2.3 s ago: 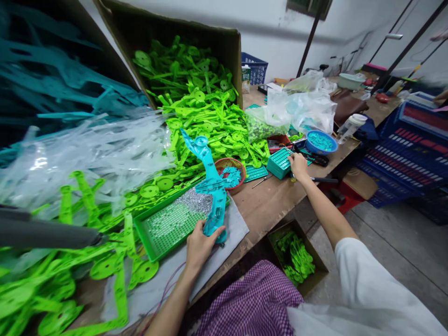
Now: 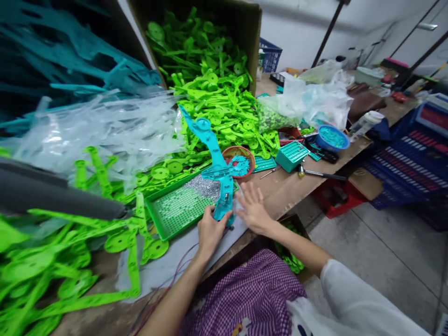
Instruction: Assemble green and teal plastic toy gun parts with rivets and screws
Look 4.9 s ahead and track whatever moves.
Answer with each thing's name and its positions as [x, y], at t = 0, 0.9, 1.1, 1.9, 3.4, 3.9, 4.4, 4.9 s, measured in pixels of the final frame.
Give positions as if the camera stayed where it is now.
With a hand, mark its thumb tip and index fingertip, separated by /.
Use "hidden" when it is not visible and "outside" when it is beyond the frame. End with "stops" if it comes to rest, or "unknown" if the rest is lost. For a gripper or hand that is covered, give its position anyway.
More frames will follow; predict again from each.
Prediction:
teal bow-shaped plastic toy body: [220, 170] [227, 171] [224, 171] [231, 169] [235, 223] [213, 238] stops
thin red wire: [178, 266] [178, 266] [178, 266] [178, 266] [186, 255] [192, 266] [208, 251] [226, 231]
left hand: [229, 210]/[221, 209] [233, 210]/[221, 210] [233, 210]/[222, 210] [236, 214]/[225, 210] [137, 310]/[138, 302] [180, 281]/[181, 284] [203, 272]/[204, 263] [83, 328]/[58, 319]
right hand: [236, 209]/[232, 191] [230, 198]/[229, 197] [229, 200]/[227, 199] [241, 197]/[238, 184] [245, 209]/[252, 210] [194, 315]/[197, 301] [208, 236]/[217, 236] [298, 177]/[303, 179]

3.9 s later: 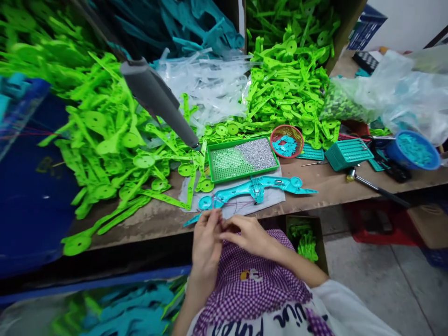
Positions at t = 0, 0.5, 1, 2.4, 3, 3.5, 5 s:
thin red wire: [223, 209] [237, 204] [256, 195] [254, 211] [258, 195] stops
left hand: [217, 212]/[214, 216] [232, 215]/[232, 211] [168, 204]/[156, 193] [248, 210]/[245, 197] [246, 199]/[242, 198] [248, 190]/[248, 194] [249, 190]/[251, 190]
right hand: [219, 239]/[223, 233] [245, 190]/[249, 194] [342, 175]/[347, 180] [261, 217]/[261, 224] [270, 186]/[268, 190] [270, 192]/[270, 196] [264, 190]/[265, 194]

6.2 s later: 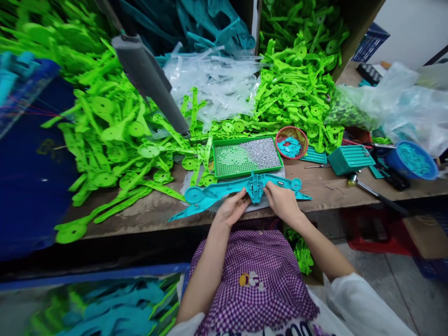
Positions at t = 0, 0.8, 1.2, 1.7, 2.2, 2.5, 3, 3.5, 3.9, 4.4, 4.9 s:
thin red wire: [255, 191] [258, 192] [255, 191] [254, 190] [254, 191] [255, 191] [254, 192] [254, 191] [256, 190] [258, 190] [226, 200]
left hand: [249, 187]/[251, 186] [255, 193]/[253, 194] [248, 194]/[248, 194] [239, 193]/[236, 194] [237, 194]/[235, 195] [238, 195]/[235, 198] [241, 191]/[239, 194] [243, 192]/[241, 194] [246, 184]/[245, 185] [244, 187]/[241, 188] [174, 190]/[164, 200]
right hand: [264, 190]/[265, 193] [262, 189]/[262, 191] [259, 190]/[258, 188] [263, 192]/[258, 192] [262, 194]/[256, 194] [261, 193]/[257, 194] [262, 194]/[256, 196] [262, 195]/[257, 196] [263, 193]/[256, 194] [265, 195]/[258, 192] [269, 214]/[272, 206]

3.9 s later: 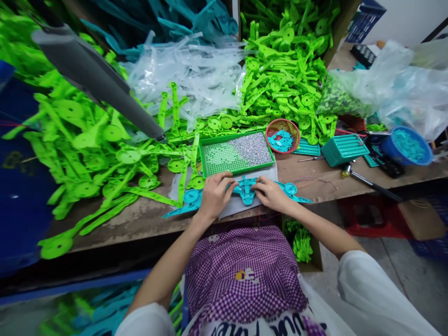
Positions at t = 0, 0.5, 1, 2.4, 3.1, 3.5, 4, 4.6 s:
teal bow-shaped plastic toy body: [246, 189] [246, 189] [246, 189] [258, 187] [246, 189] stops
thin red wire: [244, 190] [246, 191] [211, 205] [175, 213] [138, 221] [111, 230] [111, 230] [96, 239]
left hand: [236, 184]/[236, 185] [234, 187]/[232, 189] [156, 198]/[147, 209] [145, 227]/[129, 234] [135, 220]/[119, 221] [121, 205]/[117, 198] [75, 210]/[79, 209] [37, 260]/[33, 279]
right hand: [256, 192]/[248, 193] [257, 193]/[249, 191] [262, 213]/[264, 204] [268, 189]/[265, 181] [198, 187]/[193, 189] [202, 213]/[192, 212] [206, 222]/[199, 224] [171, 195]/[164, 197]

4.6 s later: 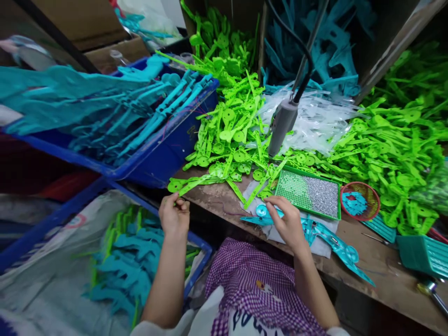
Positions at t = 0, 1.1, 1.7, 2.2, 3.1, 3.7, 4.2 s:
thin red wire: [223, 209] [252, 218] [233, 182] [235, 203] hidden hidden hidden
green plastic lever arm: [274, 175] [274, 175] [274, 175] [274, 175] [317, 186] [302, 199] [285, 234]
left hand: [180, 195]/[171, 203] [253, 217]/[254, 192] [218, 141]/[221, 148] [227, 171]/[223, 172] [272, 205]/[274, 198] [261, 173]/[273, 169] [271, 175]/[273, 169]
right hand: [268, 205]/[261, 203] [266, 226]/[260, 228] [267, 229]/[263, 218] [269, 221]/[265, 212] [292, 197]/[291, 194] [303, 216]/[305, 213] [290, 235]/[286, 231]

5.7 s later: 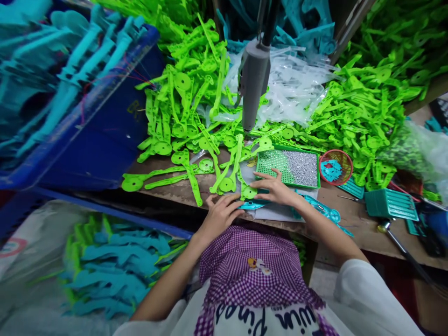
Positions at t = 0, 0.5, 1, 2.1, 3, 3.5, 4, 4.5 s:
green plastic lever arm: [237, 165] [237, 165] [237, 165] [237, 165] [237, 165] [236, 167] [235, 165] [233, 150]
left hand: [242, 210]/[244, 205] [241, 210]/[242, 205] [228, 207]/[236, 196] [234, 193]/[238, 195] [235, 199]/[235, 200] [230, 187]/[231, 188] [207, 182]/[211, 177] [231, 165]/[233, 155]
right hand: [254, 197]/[249, 189] [249, 200]/[244, 189] [260, 204]/[256, 197] [259, 201]/[253, 191] [241, 212]/[238, 198] [261, 180]/[257, 176] [247, 174]/[246, 178] [278, 184]/[272, 181]

